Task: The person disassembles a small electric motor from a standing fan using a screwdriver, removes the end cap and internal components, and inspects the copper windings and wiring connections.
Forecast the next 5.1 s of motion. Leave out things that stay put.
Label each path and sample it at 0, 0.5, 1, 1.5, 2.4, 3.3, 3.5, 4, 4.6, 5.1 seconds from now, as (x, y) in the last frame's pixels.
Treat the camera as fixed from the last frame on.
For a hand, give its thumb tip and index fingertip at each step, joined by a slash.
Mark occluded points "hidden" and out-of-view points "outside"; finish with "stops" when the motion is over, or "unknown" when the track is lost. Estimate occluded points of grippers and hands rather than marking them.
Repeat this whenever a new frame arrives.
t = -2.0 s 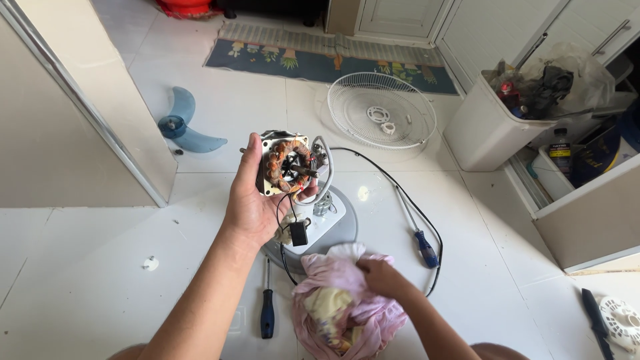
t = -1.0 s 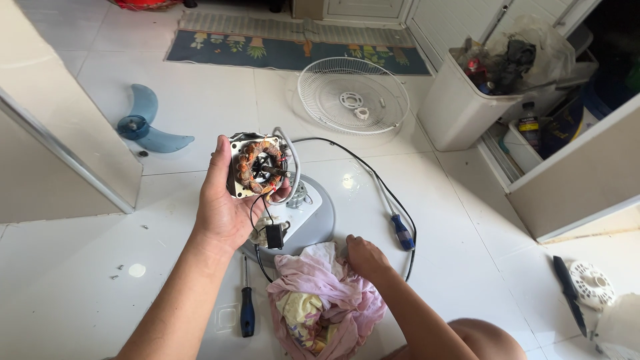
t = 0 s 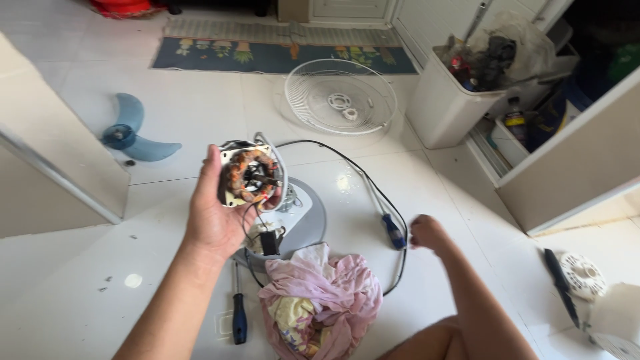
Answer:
fan motor with copper windings: (250, 175) (232, 167) (247, 168) (258, 172) (248, 166) (228, 163) (232, 162) stops
left hand: (209, 148)/(256, 155) (188, 142)/(245, 151) (208, 142)/(262, 151) (237, 153)/(277, 156) (208, 152)/(258, 145) (183, 147)/(239, 133) (188, 147)/(244, 135) (186, 144)/(242, 133) (194, 144)/(249, 136) (190, 142)/(249, 135)
right hand: (412, 227)/(408, 227) (355, 216)/(357, 208) (284, 198)/(288, 182) (305, 200)/(311, 199) (262, 177)/(278, 186) (248, 183)/(267, 197) (253, 179)/(275, 198) (248, 175)/(275, 201) (255, 178)/(270, 184) (256, 173)/(279, 190)

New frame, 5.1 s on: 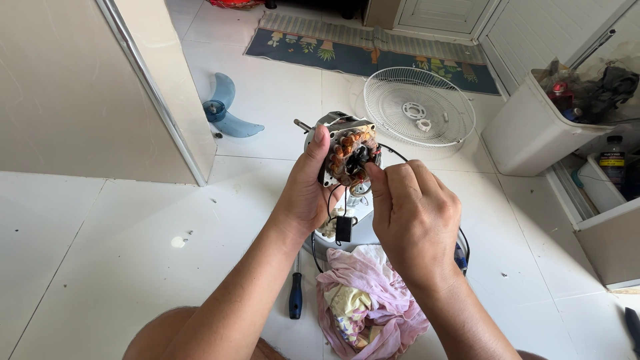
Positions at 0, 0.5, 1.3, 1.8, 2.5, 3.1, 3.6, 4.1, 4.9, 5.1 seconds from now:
fan motor with copper windings: (347, 151) (345, 151) (345, 147) (344, 145) (340, 141) (342, 147) (336, 162) (336, 154) (341, 155) (340, 149)
left hand: (317, 127)/(357, 130) (312, 126)/(355, 131) (315, 126)/(355, 133) (327, 132)/(360, 136) (327, 137)/(354, 132) (328, 151)/(360, 132) (320, 207)/(351, 125) (324, 163)/(357, 130) (293, 121)/(360, 129) (288, 116)/(362, 127)
right hand: (370, 167)/(387, 187) (367, 166)/(382, 177) (370, 164)/(396, 192) (379, 173)/(390, 174) (376, 168)/(387, 184) (372, 179)/(394, 204) (350, 208)/(364, 216) (351, 201)/(367, 203) (383, 172)/(372, 138) (378, 167)/(373, 140)

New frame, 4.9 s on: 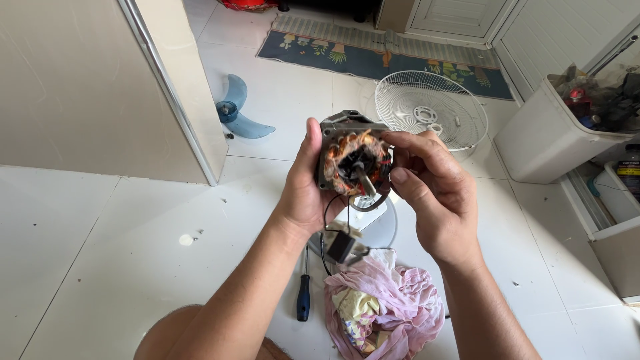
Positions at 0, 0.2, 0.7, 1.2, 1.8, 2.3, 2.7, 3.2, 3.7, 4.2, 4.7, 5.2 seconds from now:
fan motor with copper windings: (353, 157) (352, 151) (351, 149) (356, 158) (340, 150) (338, 149) (346, 142) (361, 144) (358, 150) (355, 141) (349, 135) (343, 135)
left hand: (306, 122)/(372, 132) (302, 118)/(375, 129) (299, 117)/(373, 128) (312, 117)/(372, 134) (295, 114)/(366, 132) (291, 111)/(372, 130) (289, 114)/(358, 124) (319, 108)/(358, 125) (330, 126)/(353, 124) (328, 124)/(328, 127) (326, 121)/(321, 124) (319, 118)/(314, 126)
right hand: (395, 175)/(386, 141) (391, 171)/(386, 143) (382, 178)/(392, 149) (387, 164)/(400, 163) (364, 188)/(381, 149) (366, 172)/(378, 137) (377, 161)/(380, 126) (394, 156)/(382, 137) (392, 164)/(390, 133) (360, 179)/(374, 132) (383, 170)/(393, 172) (375, 174)/(384, 162)

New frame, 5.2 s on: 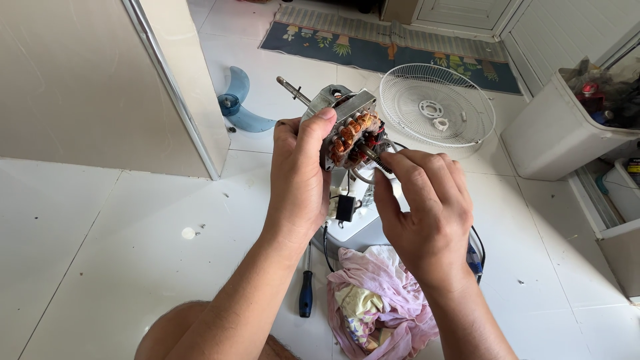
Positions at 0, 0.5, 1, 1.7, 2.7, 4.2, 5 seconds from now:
fan motor with copper windings: (346, 129) (346, 133) (346, 134) (357, 129) (359, 141) (343, 145) (344, 147)
left hand: (321, 111)/(315, 120) (319, 114)/(319, 121) (317, 114)/(321, 121) (334, 107)/(361, 118) (358, 138)/(352, 113) (317, 127)/(350, 126) (319, 124)/(354, 126)
right hand: (379, 169)/(388, 157) (373, 167)/(385, 165) (374, 163)/(387, 160) (403, 147)/(410, 146) (407, 156)/(405, 157) (388, 160)/(396, 159) (389, 157)/(397, 160)

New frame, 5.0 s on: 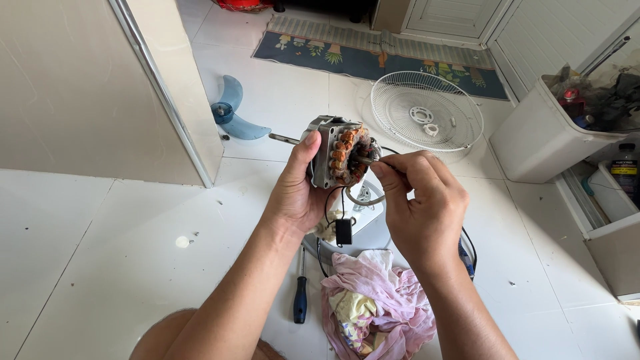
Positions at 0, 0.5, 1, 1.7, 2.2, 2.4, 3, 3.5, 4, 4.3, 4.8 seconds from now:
left hand: (311, 131)/(346, 132) (312, 134)/(347, 132) (312, 136)/(346, 135) (312, 134)/(344, 133) (313, 133)/(345, 132) (317, 135)/(347, 135) (335, 142)/(353, 135) stops
right hand: (379, 161)/(388, 164) (375, 168)/(382, 164) (378, 161)/(399, 191) (375, 168)/(384, 166) (377, 163)/(395, 185) (378, 163)/(390, 178) (384, 164)/(386, 187) (380, 173)/(390, 166) (392, 162)/(393, 188) (390, 167)/(393, 173) (390, 160)/(393, 187)

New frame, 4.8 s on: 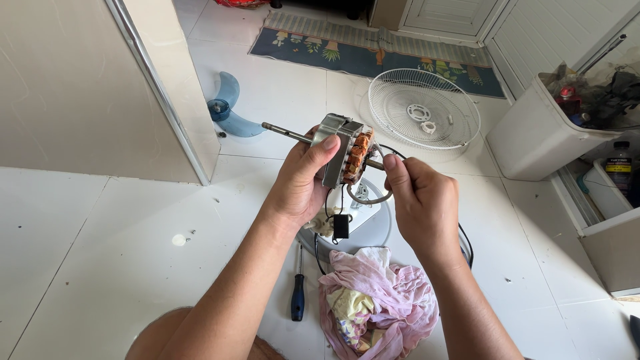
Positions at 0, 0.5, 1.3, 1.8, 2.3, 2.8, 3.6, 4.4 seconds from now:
fan motor with copper windings: (343, 151) (341, 151) (343, 152) (323, 150) (342, 154) (341, 149) (332, 137) (356, 136)
left hand: (332, 138)/(348, 132) (330, 137)/(347, 135) (332, 139)/(353, 137) (282, 125)/(342, 129) (297, 129)/(365, 141) (296, 123)/(352, 125) (285, 122)/(336, 113) (312, 152)/(351, 150)
right hand: (389, 158)/(392, 186) (382, 163)/(390, 174) (378, 166)/(385, 171) (345, 198)/(371, 157) (345, 185)/(381, 148) (343, 193)/(381, 139) (360, 192)/(355, 185) (397, 155)/(398, 152)

